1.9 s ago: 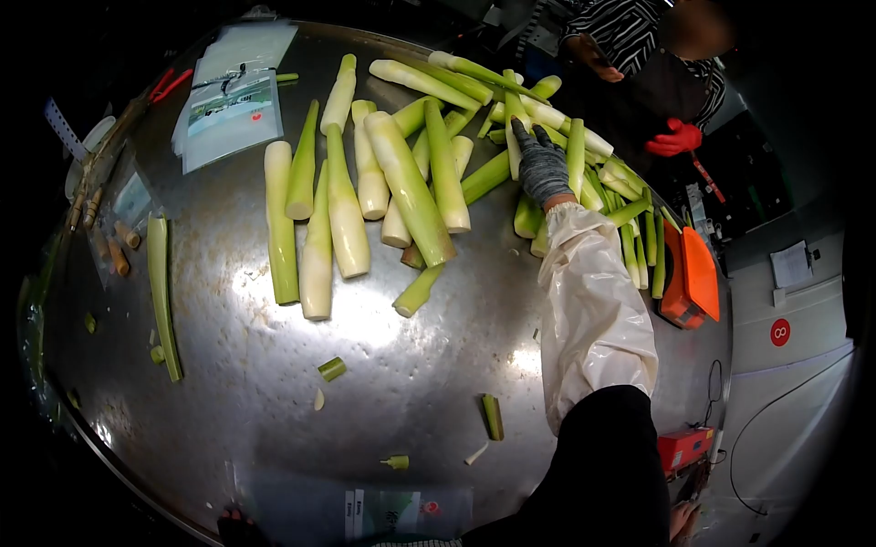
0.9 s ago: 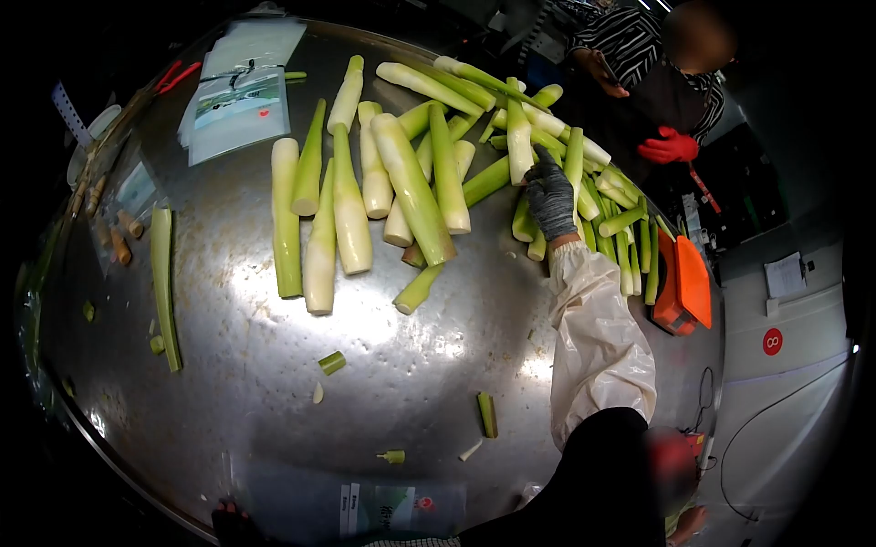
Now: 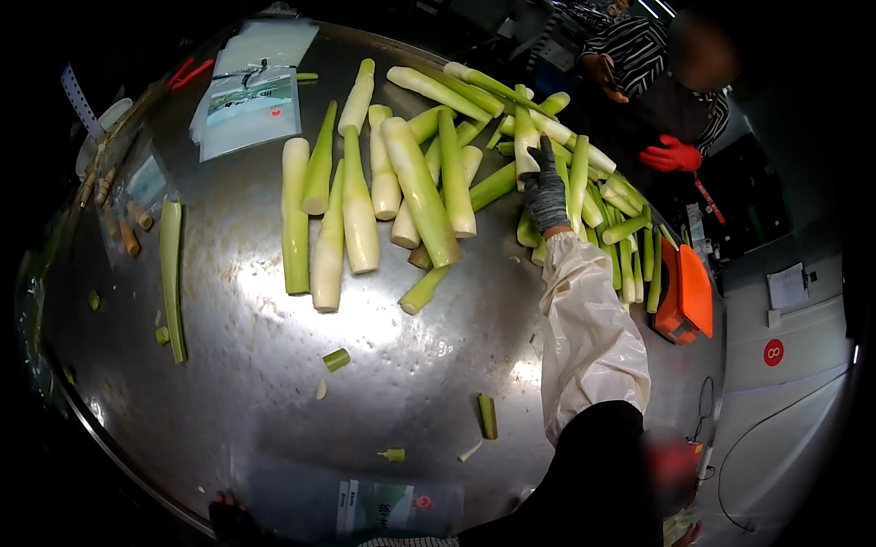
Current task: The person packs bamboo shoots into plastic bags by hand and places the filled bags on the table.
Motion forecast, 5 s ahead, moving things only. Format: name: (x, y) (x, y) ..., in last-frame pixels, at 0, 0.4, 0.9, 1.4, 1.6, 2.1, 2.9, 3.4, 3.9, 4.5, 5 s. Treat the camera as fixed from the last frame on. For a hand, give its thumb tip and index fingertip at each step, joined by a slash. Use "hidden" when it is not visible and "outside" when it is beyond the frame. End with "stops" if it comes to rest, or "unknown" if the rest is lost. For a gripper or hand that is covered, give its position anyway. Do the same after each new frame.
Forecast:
left hand: (263, 529)/(242, 507) (265, 528)/(241, 509) (260, 533)/(240, 510) (254, 532)/(234, 516) (246, 536)/(225, 520) unknown
right hand: (534, 182)/(551, 141) (580, 203)/(570, 186) (410, 455)/(389, 396) outside/(267, 524) outside outside/(294, 544) (479, 187)/(488, 166) (463, 170)/(473, 145) (501, 163)/(497, 160) (438, 267)/(463, 189) (411, 218)/(458, 157)

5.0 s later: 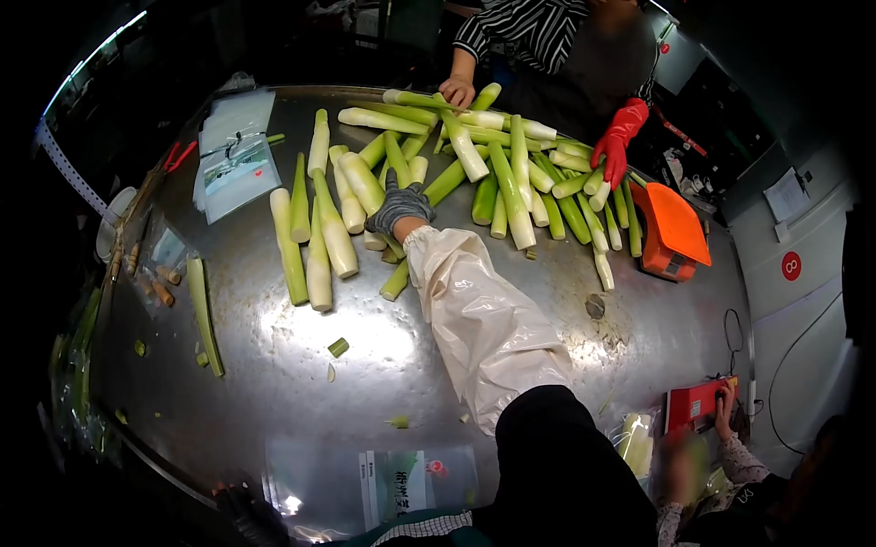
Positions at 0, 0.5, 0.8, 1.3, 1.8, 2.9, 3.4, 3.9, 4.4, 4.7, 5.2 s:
pair of thick green bamboo shoots: (383, 185) (425, 179) (524, 165) (530, 161) (523, 178) (523, 178) (523, 178) (523, 178) (523, 178) (523, 178) hidden
pair of pale tapered bamboo shoots: (339, 211) (339, 211) (339, 211) (339, 211) (339, 211) (334, 213) (336, 208) (521, 132) (558, 170) stops
pair of white and green bamboo shoots: (376, 217) (376, 217) (376, 217) (376, 217) (376, 217) (376, 217) (376, 217) (376, 217) (376, 217) (376, 217) (397, 178)
right hand: (370, 226)/(397, 169) (425, 241)/(445, 177) (510, 208)/(544, 166) (523, 185)/(548, 158) (297, 218)/(314, 170) (313, 200)/(339, 168) (314, 209)/(331, 186) (514, 150)/(533, 122) (557, 152)/(575, 137) (375, 200)/(394, 162) (382, 202)/(407, 167)

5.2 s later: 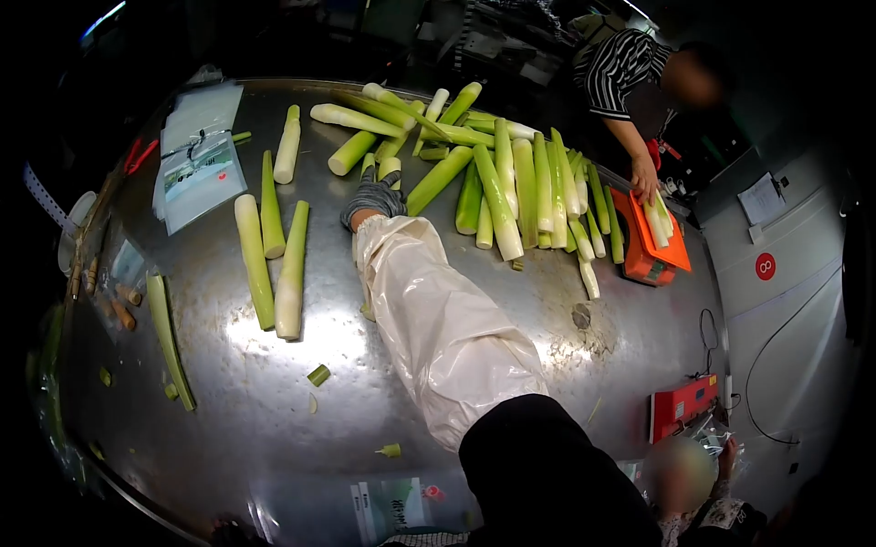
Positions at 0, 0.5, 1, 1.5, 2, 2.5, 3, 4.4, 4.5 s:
pair of white and green bamboo shoots: (379, 185) (421, 204) (502, 146) (507, 167) stops
bunch of three bamboo shoots: (272, 257) (272, 257) (272, 257) (272, 257) (265, 213) (436, 152) (534, 161) hidden hidden
left hand: (253, 536)/(228, 522) (253, 536)/(228, 520) (254, 535)/(234, 522) (247, 538)/(228, 526) (256, 537)/(231, 521) (255, 536)/(230, 522) (253, 535)/(232, 521) outside/(419, 506) (420, 539)/(418, 508)
right hand: (357, 208)/(384, 170) (420, 175)/(412, 165) (486, 167)/(503, 138) (265, 225)/(298, 189) (238, 253)/(268, 199) (416, 168)/(439, 105) (522, 160)/(542, 129) (497, 534)/(502, 522) (503, 535)/(508, 523)

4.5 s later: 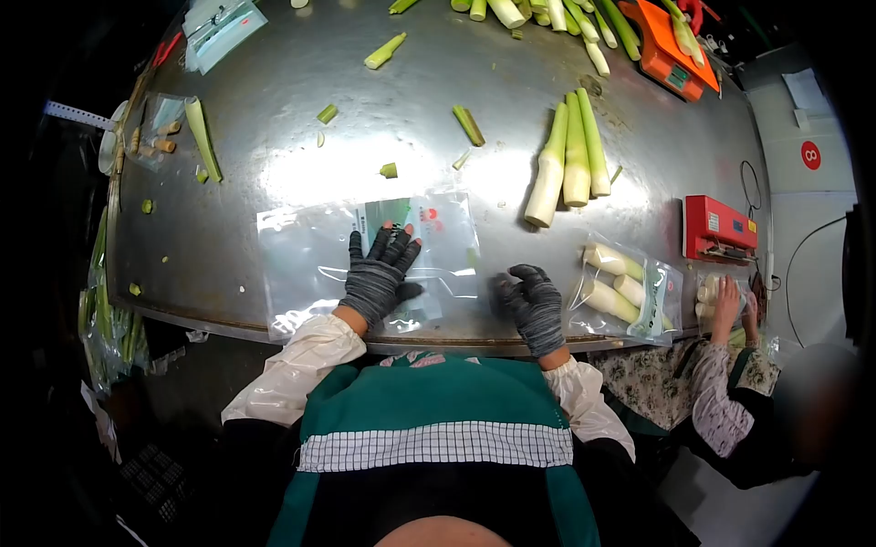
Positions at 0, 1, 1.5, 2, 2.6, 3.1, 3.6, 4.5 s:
clear printed plastic bag: (370, 264) (358, 264) (364, 254) (366, 232) (368, 207) (361, 210) (306, 237) (325, 214)
pair of slender bamboo shoots: (586, 148) (586, 148) (586, 148) (586, 148) (586, 148) (586, 148) (582, 151) (583, 194)
left hand: (418, 289)/(415, 244) (434, 313)/(417, 262) (464, 314)/(433, 278) (408, 300)/(400, 295) (406, 288)/(388, 282) (374, 290)/(372, 285) (222, 297)/(214, 294) (352, 251)/(342, 261)
right hand: (506, 286)/(512, 273) (462, 268)/(466, 275) (433, 265)/(454, 277) (421, 249)/(408, 243) (406, 262)/(408, 264) (415, 255)/(406, 249) (606, 138)/(596, 111) (605, 157)/(590, 147)

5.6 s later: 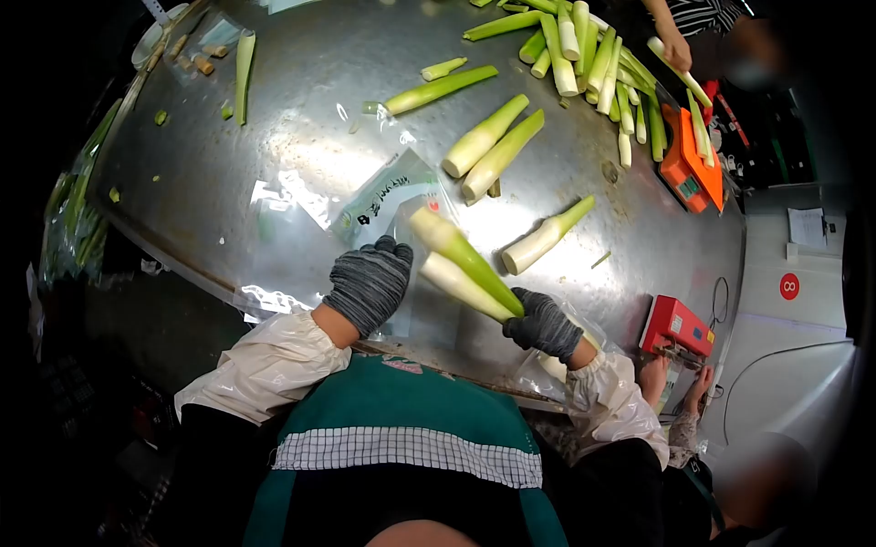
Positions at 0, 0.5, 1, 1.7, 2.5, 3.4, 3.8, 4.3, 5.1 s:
clear printed plastic bag: (370, 198) (364, 219) (392, 235) (388, 218) (376, 218) (429, 199) (586, 243) (610, 303) (584, 300)
clear printed plastic bag: (308, 267) (308, 267) (308, 267) (308, 267) (308, 267) (308, 267) (308, 267) (308, 267) (363, 261)
pair of slender bamboo shoots: (463, 268) (425, 269) (376, 205) (381, 190) (379, 187) (423, 198) (573, 280) (602, 275) (588, 282)
knobbly white and green bamboo shoot: (546, 237) (546, 237) (546, 237) (543, 239) (355, 209) (372, 190) (500, 269) (576, 283) (568, 297)
left hand: (393, 271)/(391, 259) (406, 281)/(408, 272) (426, 327)/(428, 317) (411, 302)/(407, 298) (420, 315)/(418, 304) (263, 244)/(254, 214) (620, 252)/(683, 221) (624, 400)/(638, 388) (388, 302)/(391, 255)
right hand: (502, 330)/(504, 314) (446, 327)/(455, 305) (401, 276)/(406, 258) (576, 224)/(571, 213) (390, 294)/(400, 267) (519, 189)/(515, 208) (707, 239)/(710, 211) (608, 403)/(623, 391) (451, 295)/(458, 299)

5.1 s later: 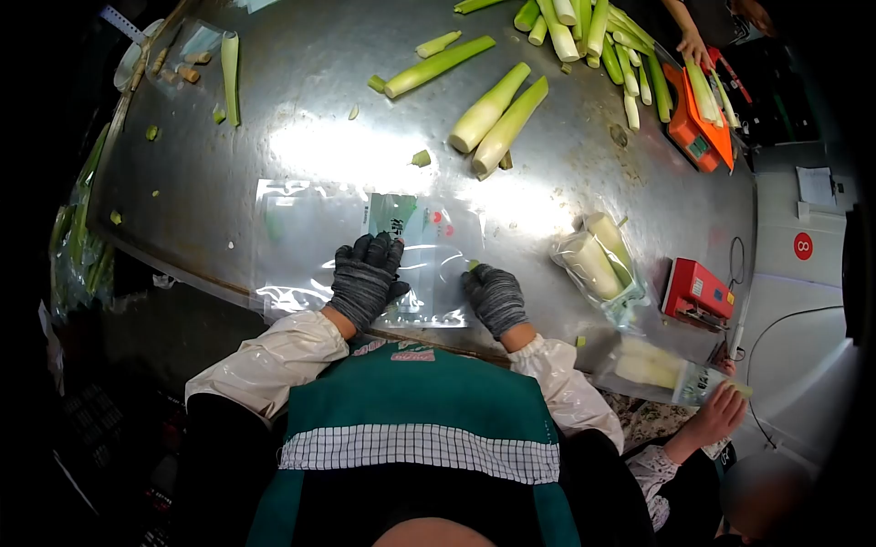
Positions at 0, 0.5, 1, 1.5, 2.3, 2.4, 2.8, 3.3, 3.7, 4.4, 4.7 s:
clear printed plastic bag: (370, 253) (366, 256) (367, 257) (370, 251) (267, 236) (258, 246) (208, 211) (282, 193) (272, 169) (303, 185) (303, 195)
pair of plump pale bamboo shoots: (500, 118) (500, 118) (500, 118) (500, 118) (500, 118) (500, 118) (500, 118) (496, 125) (524, 139) (409, 262) (435, 251)
left hand: (400, 291)/(398, 243) (393, 275)/(392, 244) (394, 280)/(392, 248) (438, 300)/(400, 251) (282, 329)/(274, 307) (282, 328)/(265, 299) (171, 307)/(158, 289) (316, 233)/(306, 236) (271, 165)/(268, 176) (343, 244)/(330, 235) (344, 251)/(338, 243)
right hand: (464, 278)/(472, 281) (454, 274)/(451, 276) (465, 267)/(459, 270) (415, 271)/(412, 271) (293, 309)/(287, 300) (299, 313)/(293, 295) (540, 119)/(517, 75) (532, 111)/(516, 92) (556, 226)/(538, 183) (470, 318)/(457, 262) (489, 305)/(487, 244)

